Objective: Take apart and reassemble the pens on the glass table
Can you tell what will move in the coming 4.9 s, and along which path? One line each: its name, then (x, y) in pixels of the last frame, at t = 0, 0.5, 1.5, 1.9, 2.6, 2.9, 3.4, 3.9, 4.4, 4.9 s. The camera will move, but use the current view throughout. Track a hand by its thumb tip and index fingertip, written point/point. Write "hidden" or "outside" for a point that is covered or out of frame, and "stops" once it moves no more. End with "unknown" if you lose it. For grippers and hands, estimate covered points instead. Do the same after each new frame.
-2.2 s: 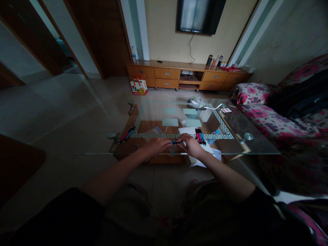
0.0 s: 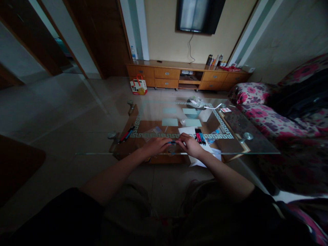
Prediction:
black pen grip section: (177, 141) (177, 141) (176, 139) (176, 139) (178, 135) (180, 134) (190, 132) (192, 137) stops
right hand: (177, 143)/(178, 144) (178, 143)/(177, 141) (180, 141)/(178, 139) (181, 140)/(179, 140) (182, 134)/(181, 133) (184, 132)/(183, 131) (193, 131)/(193, 130) (193, 136)/(191, 135) (192, 138)/(191, 136) (192, 139)/(191, 134)

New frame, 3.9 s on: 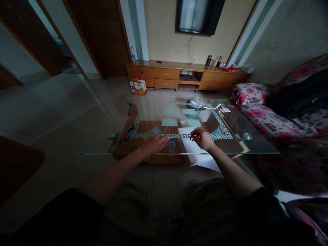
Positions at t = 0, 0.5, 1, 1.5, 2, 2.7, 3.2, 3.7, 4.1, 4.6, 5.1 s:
right hand: (193, 136)/(191, 135) (192, 137)/(191, 136) (192, 138)/(191, 134) (186, 137)/(183, 130) (178, 144)/(175, 130) (180, 141)/(178, 130) (187, 133)/(186, 130) (192, 130)/(191, 126) (189, 140)/(187, 135) stops

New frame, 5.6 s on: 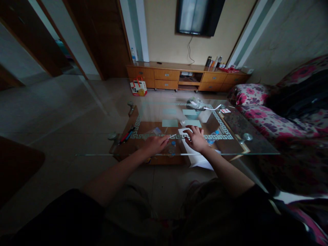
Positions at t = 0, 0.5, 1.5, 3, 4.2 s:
thin white ink refill: (173, 136) (172, 133) (177, 131) (184, 144) (183, 143)
right hand: (187, 138)/(184, 132) (175, 147)/(170, 140) (180, 139)/(178, 129) (188, 146)/(183, 143) (185, 143)/(182, 142)

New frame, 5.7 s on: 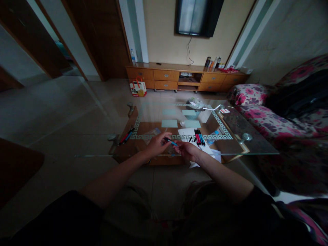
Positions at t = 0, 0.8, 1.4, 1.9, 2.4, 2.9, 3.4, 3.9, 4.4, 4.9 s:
left hand: (170, 143)/(172, 135) (168, 146)/(172, 142) (169, 139)/(168, 134) (174, 142)/(173, 135) (176, 141)/(176, 133) (175, 141)/(175, 136) (173, 145)/(172, 146) (172, 156)/(165, 155) stops
right hand: (176, 144)/(175, 142) (178, 142)/(179, 139) (179, 138)/(181, 139) (181, 143)/(180, 141) (182, 142)/(180, 143) (183, 142)/(181, 142) (177, 158)/(180, 159) (177, 159)/(179, 160) (177, 156)/(179, 157) (180, 147)/(177, 141)

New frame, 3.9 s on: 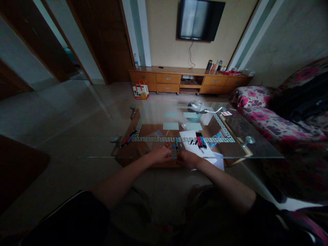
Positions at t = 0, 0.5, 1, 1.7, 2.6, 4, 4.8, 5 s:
left hand: (173, 159)/(166, 158) (173, 159)/(166, 158) (172, 159)/(166, 159) (173, 156)/(177, 146) (170, 150)/(173, 147) (173, 146)/(172, 144) (175, 152)/(174, 149) (175, 153)/(175, 149)
right hand: (177, 162)/(180, 163) (178, 159)/(180, 160) (181, 150)/(177, 144) (184, 148)/(180, 144) (183, 148)/(181, 148) (180, 143)/(179, 142) stops

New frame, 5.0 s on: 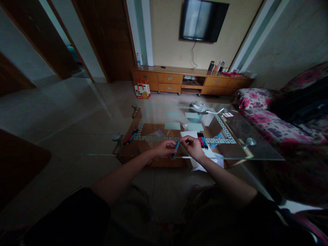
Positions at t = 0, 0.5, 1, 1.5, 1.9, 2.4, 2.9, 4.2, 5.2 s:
right hand: (181, 141)/(180, 141) (181, 141)/(179, 141) (182, 140)/(179, 140) (192, 137)/(190, 136) (188, 148)/(186, 145) (189, 148)/(187, 146) (190, 150)/(191, 149) (183, 147)/(184, 145) (187, 138)/(189, 134)

